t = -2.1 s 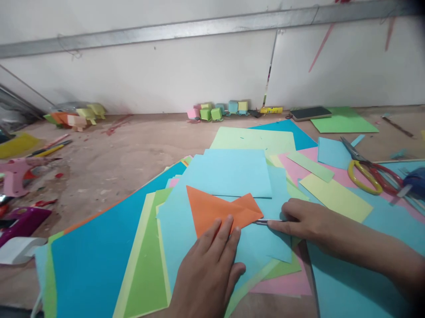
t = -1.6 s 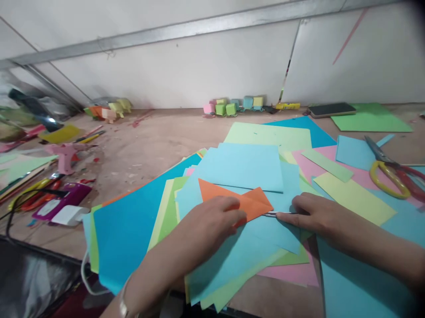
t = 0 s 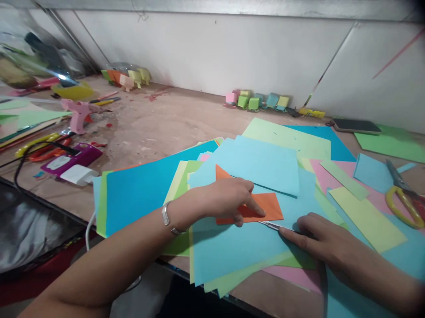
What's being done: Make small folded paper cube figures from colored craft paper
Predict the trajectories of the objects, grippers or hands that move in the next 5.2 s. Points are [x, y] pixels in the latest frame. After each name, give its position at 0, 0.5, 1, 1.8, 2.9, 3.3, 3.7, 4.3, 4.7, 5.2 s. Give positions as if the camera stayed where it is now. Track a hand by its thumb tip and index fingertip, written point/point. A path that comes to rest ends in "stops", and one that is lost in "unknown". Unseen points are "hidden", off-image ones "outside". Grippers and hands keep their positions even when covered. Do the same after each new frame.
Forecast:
orange folded paper triangle: [234, 198] [233, 198] [233, 199] [231, 199] [232, 201] [232, 201] [231, 202] [233, 202] [243, 208] [280, 190]
slim metal craft knife: [282, 230] [270, 230] [266, 230] [247, 229] [246, 233] [246, 233] [236, 238] [298, 236] [386, 234] [386, 234]
left hand: [239, 216]/[262, 214] [238, 217]/[262, 215] [224, 219]/[263, 213] [224, 220]/[262, 214] [226, 222]/[263, 212] [220, 222]/[259, 213] [220, 221]/[260, 211] [245, 209]/[259, 194] [244, 192]/[245, 199] [259, 179]/[263, 201]
right hand: [303, 242]/[277, 231] [287, 242]/[265, 232] [288, 242]/[261, 231] [261, 249]/[243, 229] [264, 249]/[242, 232] [267, 251]/[242, 234] [256, 252]/[237, 243] unknown

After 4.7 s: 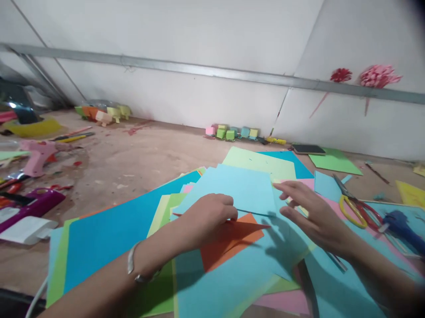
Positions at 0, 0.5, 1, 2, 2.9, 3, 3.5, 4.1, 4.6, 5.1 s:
orange folded paper triangle: [227, 237] [250, 216] [244, 237] [197, 160] [204, 172] stops
light blue paper sheet: [242, 189] [242, 189] [242, 189] [242, 189] [228, 203] [235, 212] [249, 208] [237, 236] [235, 235] [235, 243]
left hand: [227, 221]/[229, 227] [238, 207]/[244, 227] [243, 198]/[240, 202] [189, 167]/[187, 156] [204, 157]/[217, 181] [208, 163]/[216, 178] [221, 198]/[222, 170] [202, 278]/[212, 262] [209, 272]/[212, 273] [200, 262]/[206, 282]
right hand: [284, 201]/[275, 187] [275, 218]/[266, 224] [259, 234]/[262, 243] [269, 211]/[262, 203] [273, 231]/[262, 233] [276, 221]/[266, 222] [289, 204]/[277, 197] [266, 251]/[255, 257] [259, 257]/[267, 262] [252, 236]/[265, 246]

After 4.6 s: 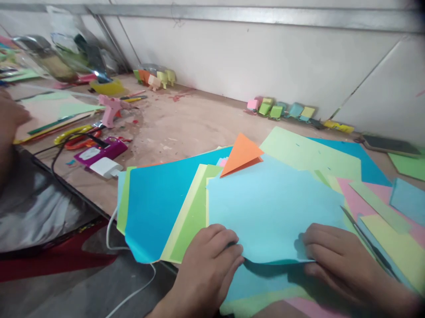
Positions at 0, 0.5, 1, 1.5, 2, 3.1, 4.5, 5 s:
light blue paper sheet: [274, 225] [266, 229] [264, 228] [264, 228] [263, 228] [271, 227] [292, 229] [293, 231]
left hand: [243, 253]/[245, 254] [236, 240]/[237, 259] [237, 241]/[233, 258] [237, 242]/[234, 259] [234, 242]/[234, 261] [260, 255]/[264, 249] [268, 263]/[277, 247] [263, 261]/[276, 246]
right hand: [306, 261]/[311, 268] [292, 232]/[306, 247] [289, 231]/[307, 247] [287, 228]/[307, 246] [284, 228]/[306, 245] [286, 220]/[290, 224] [310, 243]/[326, 232] [330, 258]/[312, 248]

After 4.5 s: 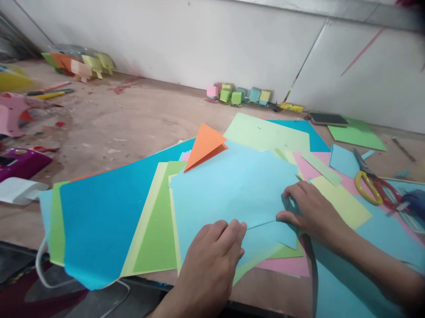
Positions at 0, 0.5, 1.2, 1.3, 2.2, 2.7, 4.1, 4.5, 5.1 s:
light blue paper sheet: [254, 205] [252, 206] [258, 214] [257, 207] [245, 186] [245, 186] [244, 188] [244, 190] [239, 188]
left hand: [238, 241]/[246, 225] [234, 240]/[245, 224] [214, 237]/[227, 233] [213, 235]/[226, 234] [205, 215]/[203, 193] [204, 216]/[200, 219] [213, 230]/[226, 214] [209, 230]/[225, 214] [170, 264]/[192, 238]
right hand: [276, 212]/[286, 200] [286, 220]/[274, 216] [316, 228]/[305, 206] [311, 224]/[299, 207] [273, 194]/[271, 181] [271, 195]/[272, 190] [248, 229]/[238, 221] [289, 205]/[277, 199] [259, 236]/[241, 209]

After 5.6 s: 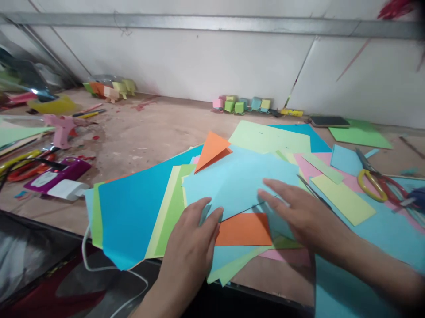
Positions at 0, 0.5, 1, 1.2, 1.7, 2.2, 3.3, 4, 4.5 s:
light blue paper sheet: [243, 186] [250, 190] [254, 185] [254, 184] [258, 186] [255, 176] stops
slim metal craft knife: [317, 196] [319, 192] [303, 198] [299, 198] [296, 198] [298, 190] [298, 194] [287, 201] [278, 200]
left hand: [212, 221]/[220, 210] [210, 212]/[211, 202] [215, 211]/[213, 213] [215, 208]/[213, 206] [229, 201]/[242, 195] [265, 198]/[271, 184] [267, 199]/[275, 188] stops
right hand: [286, 204]/[262, 193] [323, 194]/[316, 194] [316, 196]/[304, 196] [311, 196]/[300, 197] [295, 193]/[291, 194] [296, 191]/[288, 191] [301, 201]/[282, 197] [294, 208]/[284, 203] [286, 208]/[269, 201]

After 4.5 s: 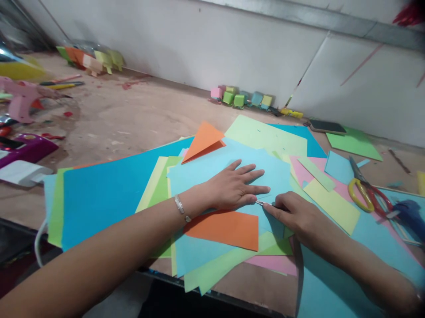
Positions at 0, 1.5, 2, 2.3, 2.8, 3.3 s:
slim metal craft knife: [271, 206] [279, 180] [277, 185] [276, 187] [264, 190] [263, 190]
left hand: [259, 200]/[268, 190] [250, 189]/[259, 177] unknown
right hand: [278, 213]/[261, 204] [280, 185]/[267, 183] [281, 191]/[267, 185] [282, 195]/[266, 188] [269, 198]/[255, 190] [267, 199]/[253, 191]

